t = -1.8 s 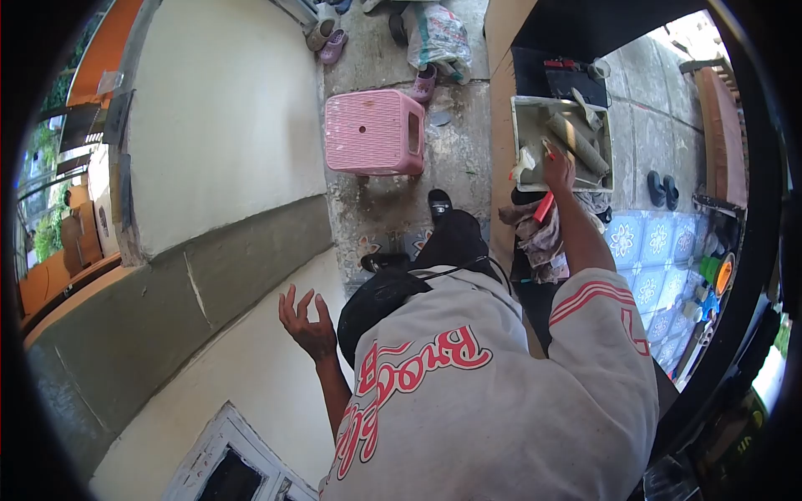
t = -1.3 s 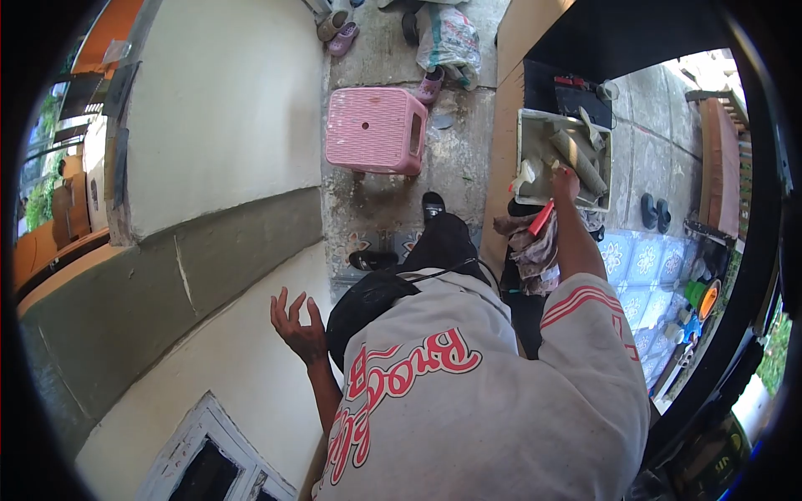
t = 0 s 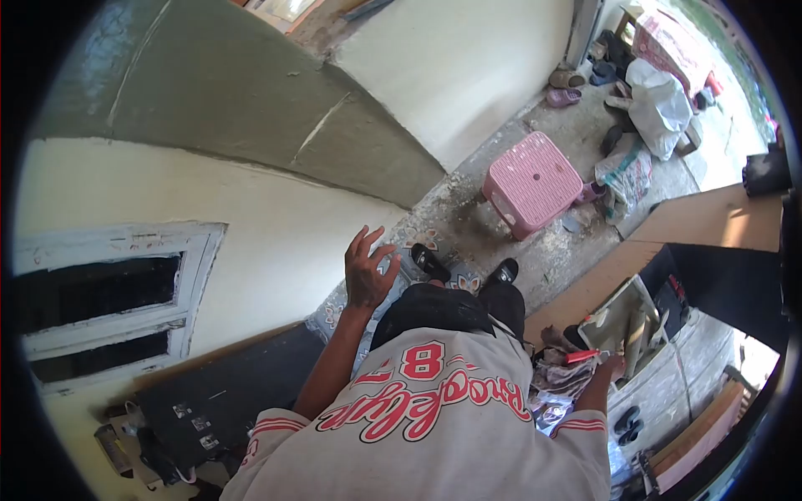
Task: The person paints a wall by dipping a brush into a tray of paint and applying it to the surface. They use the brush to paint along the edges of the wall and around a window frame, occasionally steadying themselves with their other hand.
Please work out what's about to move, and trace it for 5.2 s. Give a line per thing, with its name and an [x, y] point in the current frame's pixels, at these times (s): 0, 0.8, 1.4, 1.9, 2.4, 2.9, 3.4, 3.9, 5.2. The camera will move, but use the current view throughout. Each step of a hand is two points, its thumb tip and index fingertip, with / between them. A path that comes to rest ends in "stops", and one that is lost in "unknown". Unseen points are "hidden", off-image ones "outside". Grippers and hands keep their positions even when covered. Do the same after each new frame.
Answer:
small paintbrush with white and red handle: [620, 349] [548, 318] [354, 208] [340, 212] [344, 211] [335, 201] [335, 207] [330, 208] [347, 215]
left hand: [397, 258]/[393, 250] [229, 210]/[228, 208] [210, 192]/[205, 186] [208, 194]/[201, 186] [215, 190]/[209, 182] [214, 191]/[210, 182] [213, 189]/[207, 182] [214, 192]/[209, 184] [225, 213]/[227, 209]
right hand: [619, 353]/[618, 356] [553, 328]/[547, 324] [365, 212]/[362, 213] [343, 216]/[343, 217] [344, 219]/[344, 221] [334, 209]/[334, 211] [336, 213]/[336, 215] [331, 216]/[334, 216] [346, 222]/[346, 218]

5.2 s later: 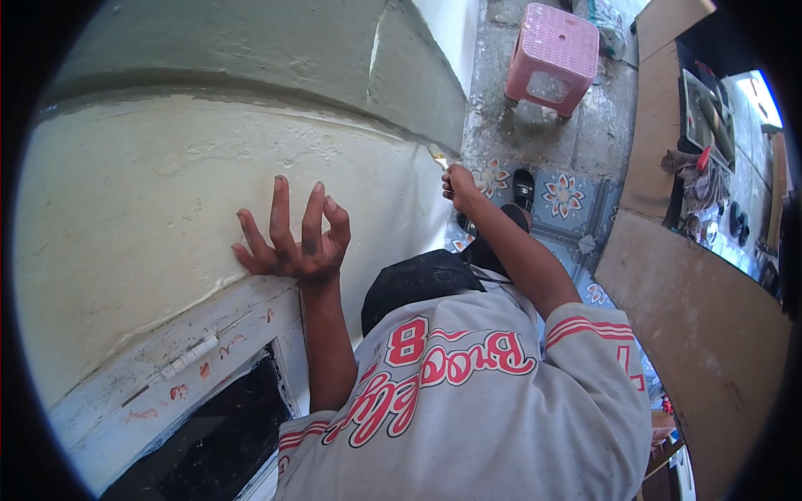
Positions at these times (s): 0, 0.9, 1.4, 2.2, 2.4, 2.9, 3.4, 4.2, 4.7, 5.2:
small paintbrush with white and red handle: [442, 163] [430, 156] [435, 157] [435, 165] [437, 161] [417, 152] [416, 151] [425, 160] [427, 147] [447, 162]
right hand: [448, 170]/[443, 168] [435, 162]/[433, 161] [435, 164]/[434, 164] [441, 172]/[437, 166] [440, 167]/[437, 166] [426, 161]/[417, 162] [424, 156]/[416, 157] [429, 161]/[420, 164] [438, 154]/[425, 154] [449, 166]/[446, 166]

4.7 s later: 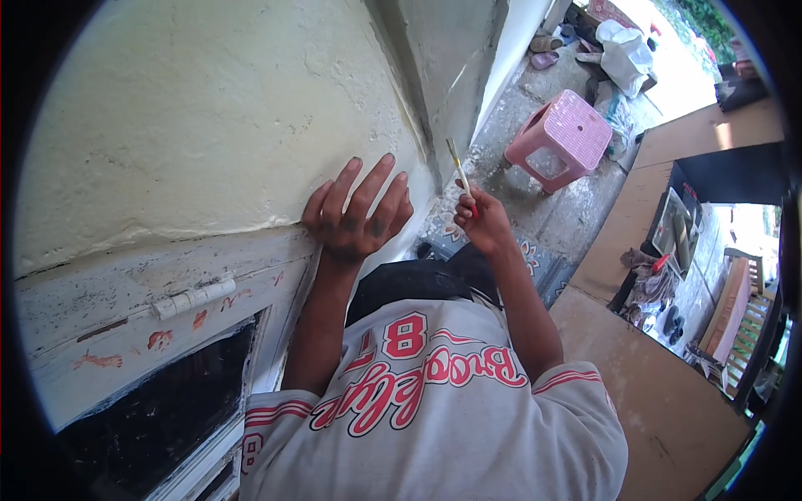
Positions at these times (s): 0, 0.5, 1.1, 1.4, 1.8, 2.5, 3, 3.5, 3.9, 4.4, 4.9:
small paintbrush with white and red handle: [464, 179] [454, 197] [446, 183] [455, 186] [452, 190] [446, 173] [472, 173] [456, 161] [463, 151] [487, 146] [549, 189]
right hand: [471, 189]/[458, 184] [455, 200]/[451, 200] [445, 190]/[443, 187] [460, 195]/[456, 192] [452, 196]/[449, 192] [448, 182]/[444, 180] [482, 190]/[473, 183] [463, 173]/[454, 171] [480, 171]/[463, 164] [503, 173]/[488, 157] [555, 209]/[549, 195]

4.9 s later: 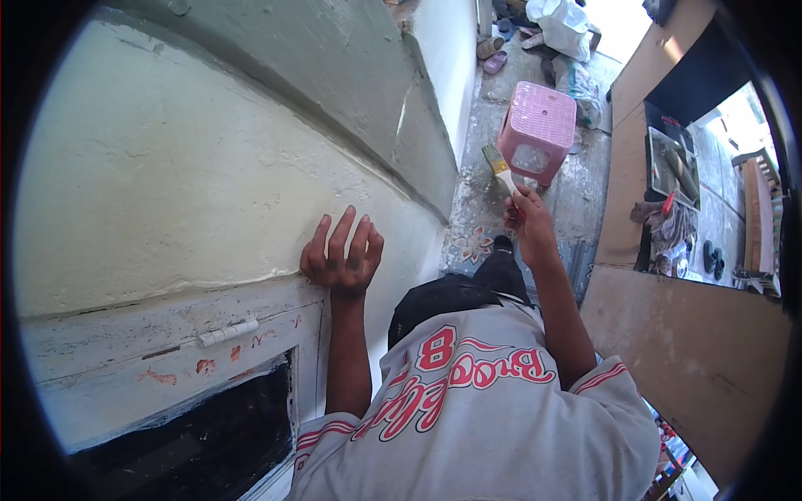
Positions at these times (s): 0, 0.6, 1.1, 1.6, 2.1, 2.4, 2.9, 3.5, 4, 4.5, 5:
small paintbrush with white and red handle: [506, 179] [579, 142] [624, 114] [675, 140] [669, 159] [661, 153] [664, 157] [683, 178] [683, 177] hidden hidden
left hand: [364, 224]/[366, 222] [478, 229]/[476, 225] [482, 236]/[478, 238] [488, 218]/[485, 224] unknown
right hand: [517, 194]/[510, 185] [591, 158]/[580, 150] [635, 124]/[626, 120] [677, 144]/[674, 143] [669, 161]/[670, 159] [663, 155]/[661, 151] [668, 158]/[666, 158] [686, 181]/[684, 181] [683, 182]/[681, 179] [675, 176]/[674, 178] [672, 172]/[673, 175]

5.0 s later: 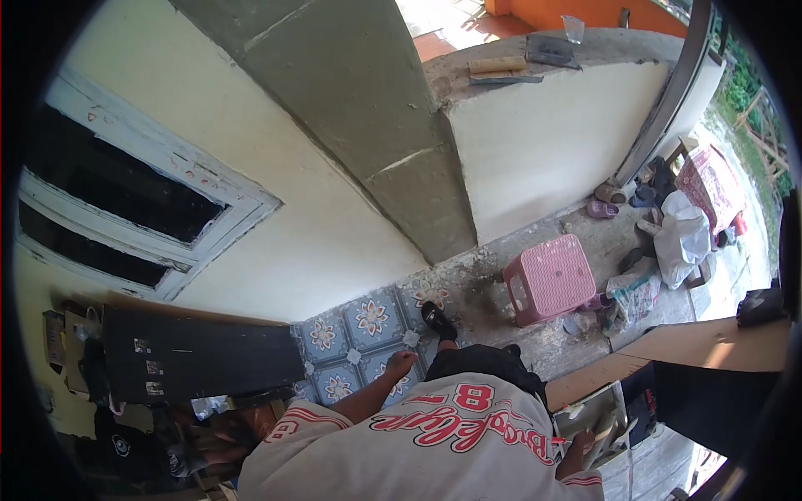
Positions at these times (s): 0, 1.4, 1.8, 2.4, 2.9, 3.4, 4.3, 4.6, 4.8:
small paintbrush with white and red handle: hidden hidden [562, 417] [533, 342] [538, 320] [420, 178] [199, 44] hidden hidden
left hand: [418, 354]/[415, 356] [384, 308]/[383, 309] [300, 215]/[297, 211] [172, 122]/[167, 111] [119, 71]/[100, 62] [120, 56]/[95, 50] [132, 68]/[115, 57] [127, 74]/[116, 60] [126, 79]/[119, 64]
right hand: [585, 429]/[585, 432] [568, 441]/[579, 436] [562, 424]/[561, 420] [528, 362]/[523, 357] [529, 336]/[530, 322] [439, 200]/[436, 181] [176, 54]/[191, 46] unknown

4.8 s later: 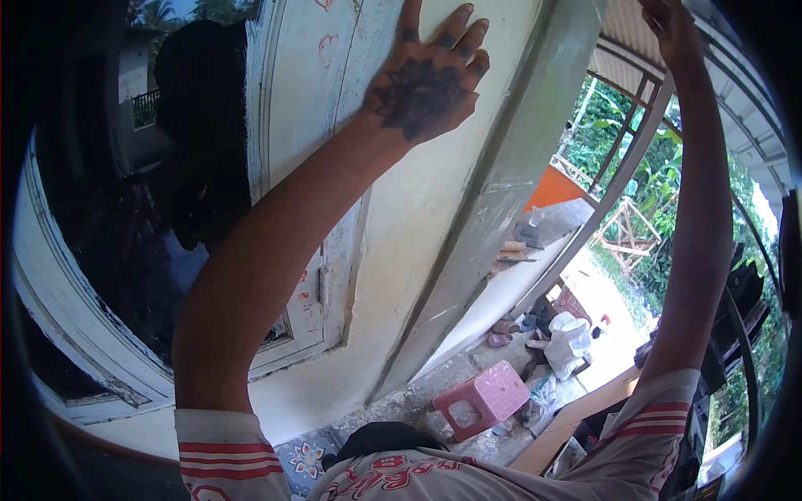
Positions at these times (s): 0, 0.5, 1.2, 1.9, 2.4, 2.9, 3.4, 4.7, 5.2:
small paintbrush with white and red handle: [645, 34] outside hidden hidden hidden outside outside hidden outside
left hand: [473, 87]/[474, 52] [464, 91]/[466, 55] [466, 91]/[465, 57] [466, 85]/[461, 56] [458, 74]/[452, 55] unknown

